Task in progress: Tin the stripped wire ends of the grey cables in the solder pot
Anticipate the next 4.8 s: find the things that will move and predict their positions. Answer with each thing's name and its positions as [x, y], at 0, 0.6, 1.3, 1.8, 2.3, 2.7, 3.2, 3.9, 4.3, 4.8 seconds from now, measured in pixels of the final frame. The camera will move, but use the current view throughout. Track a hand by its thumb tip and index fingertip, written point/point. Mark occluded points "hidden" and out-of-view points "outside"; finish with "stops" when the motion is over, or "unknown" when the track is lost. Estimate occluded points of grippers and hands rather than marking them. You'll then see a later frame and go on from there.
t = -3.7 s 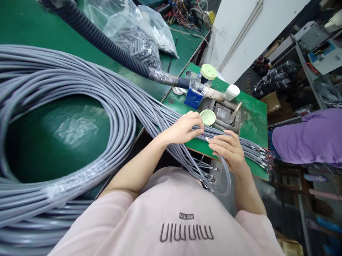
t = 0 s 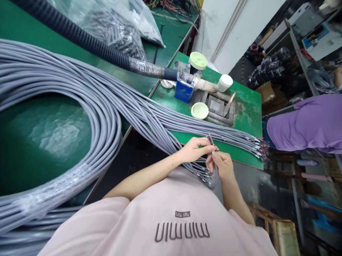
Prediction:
grey cable with stripped wire ends: [216, 169] [210, 169] [217, 166] [230, 148] [228, 142] [231, 145] [221, 162] [217, 167] stops
left hand: [217, 148]/[215, 154] [210, 135]/[206, 136] [209, 135]/[205, 136] [198, 129]/[198, 131] [198, 129]/[199, 130] [199, 129]/[198, 130] [203, 131]/[204, 130] [210, 135]/[207, 136] stops
right hand: [213, 154]/[207, 164] [205, 149]/[202, 157] [210, 134]/[210, 136] [226, 108]/[225, 110] [222, 107]/[221, 108] [221, 108]/[222, 104] [215, 132]/[218, 118] [208, 138]/[212, 122] [208, 137]/[210, 127] [211, 135]/[211, 138]

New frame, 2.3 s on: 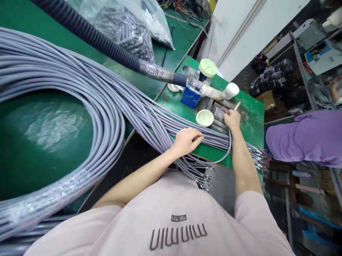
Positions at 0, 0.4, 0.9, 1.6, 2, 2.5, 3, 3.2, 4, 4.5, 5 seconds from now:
grey cable with stripped wire ends: [229, 151] [234, 156] [225, 176] [221, 181] [222, 180] [222, 181] [226, 174] [235, 167] [234, 149] [240, 157] [244, 178]
left hand: [203, 137]/[202, 138] [203, 138]/[202, 138] [209, 141]/[208, 139] [217, 147]/[212, 147] [216, 146]/[210, 147] [217, 148]/[210, 148] [216, 151]/[213, 153] [206, 140]/[205, 141] [201, 136]/[200, 137] stops
right hand: [226, 115]/[225, 116] [227, 117]/[227, 113] [222, 144]/[223, 128] [214, 150]/[218, 132] [213, 148]/[215, 137] [216, 146]/[216, 149] [225, 138]/[223, 140] [230, 127]/[231, 129] [223, 117]/[225, 119] [233, 119]/[232, 120] [242, 142]/[242, 136]

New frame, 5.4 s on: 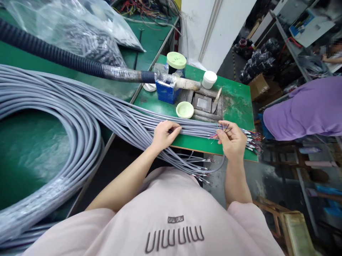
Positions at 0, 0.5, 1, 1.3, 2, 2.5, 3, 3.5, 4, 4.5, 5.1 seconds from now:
grey cable with stripped wire ends: [222, 164] [220, 168] [219, 167] [218, 170] [219, 170] [230, 177] [204, 175] hidden hidden hidden hidden
grey cable with stripped wire ends: hidden hidden hidden hidden hidden hidden hidden [208, 139] [205, 153] [205, 171] [205, 168]
left hand: [180, 128]/[180, 130] [180, 129]/[180, 130] [180, 128]/[180, 130] [180, 129]/[180, 130] [180, 128]/[179, 130] [180, 129]/[180, 130] [185, 135]/[186, 133] [184, 139]/[186, 139] [196, 140]/[197, 140] [202, 146]/[198, 151] [194, 135]/[192, 133]
right hand: [217, 130]/[219, 123] [217, 135]/[219, 126] [222, 130]/[222, 124] [229, 130]/[236, 121] [231, 130]/[231, 123] [256, 145]/[252, 136] [221, 170]/[219, 166] [237, 141]/[232, 134] [204, 160]/[199, 157] [204, 157]/[199, 156] [204, 154]/[199, 153]

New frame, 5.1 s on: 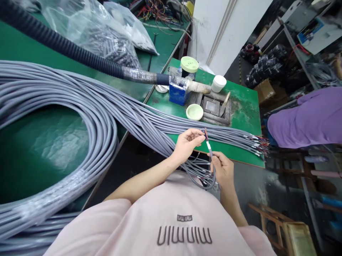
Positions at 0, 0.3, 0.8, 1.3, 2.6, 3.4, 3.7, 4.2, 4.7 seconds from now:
grey cable with stripped wire ends: [214, 171] [213, 171] [219, 176] [217, 171] [222, 144] [229, 137] [229, 137] [229, 137] [234, 142]
left hand: [205, 137]/[203, 136] [208, 136]/[204, 135] [214, 154]/[214, 155] [211, 143]/[207, 145] [189, 127]/[188, 129] stops
right hand: [213, 156]/[208, 156] [212, 157]/[207, 155] [217, 150]/[206, 150] [213, 144]/[213, 151] [200, 108]/[201, 111] [217, 107]/[218, 108] [217, 107]/[218, 108] [217, 107]/[217, 108] [221, 108]/[225, 113]

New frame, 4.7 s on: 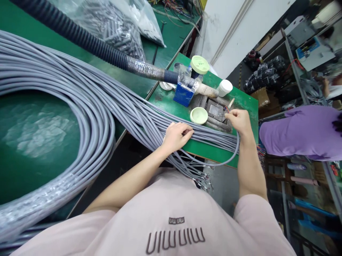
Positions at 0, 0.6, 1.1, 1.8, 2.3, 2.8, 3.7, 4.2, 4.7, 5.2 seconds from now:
grey cable with stripped wire ends: [236, 151] [223, 175] [222, 178] [217, 176] [214, 176] [209, 171] [237, 139] [227, 136] [233, 134] [232, 125]
left hand: [192, 131]/[191, 133] [212, 140]/[211, 140] [214, 144]/[221, 151] [220, 155]/[218, 156] [216, 156]/[217, 159] [207, 144]/[208, 144] [187, 123]/[187, 125] [188, 124]/[188, 125] [186, 123]/[187, 124] [185, 122]/[186, 123]
right hand: [226, 115]/[229, 121] [212, 139]/[213, 147] [218, 155]/[211, 164] [228, 136]/[225, 142] [217, 144]/[214, 141] [219, 145]/[217, 141] [219, 106]/[214, 106] [206, 106]/[202, 106] [215, 101]/[211, 101] [229, 99]/[226, 100]

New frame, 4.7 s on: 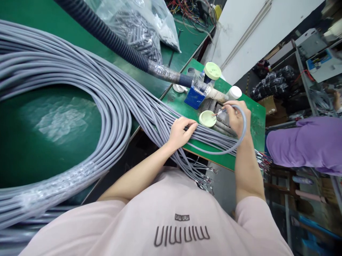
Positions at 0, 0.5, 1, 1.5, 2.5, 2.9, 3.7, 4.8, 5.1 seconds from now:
grey cable with stripped wire ends: [241, 139] [240, 130] [236, 130] [255, 171] [223, 183] [221, 185] [224, 179] [232, 172] [235, 158]
left hand: [196, 125]/[197, 126] [196, 124]/[196, 125] [196, 124]/[196, 125] [205, 133]/[206, 134] [225, 157]/[219, 168] [221, 151]/[214, 154] [218, 148]/[213, 149] [214, 143]/[210, 145] [206, 139]/[204, 140]
right hand: [226, 106]/[222, 106] [238, 104]/[235, 106] [234, 105]/[231, 107] [246, 141]/[242, 134] [227, 176]/[225, 170] [215, 167]/[212, 173] [217, 154]/[215, 153] [227, 136]/[228, 141] [231, 119]/[233, 124]

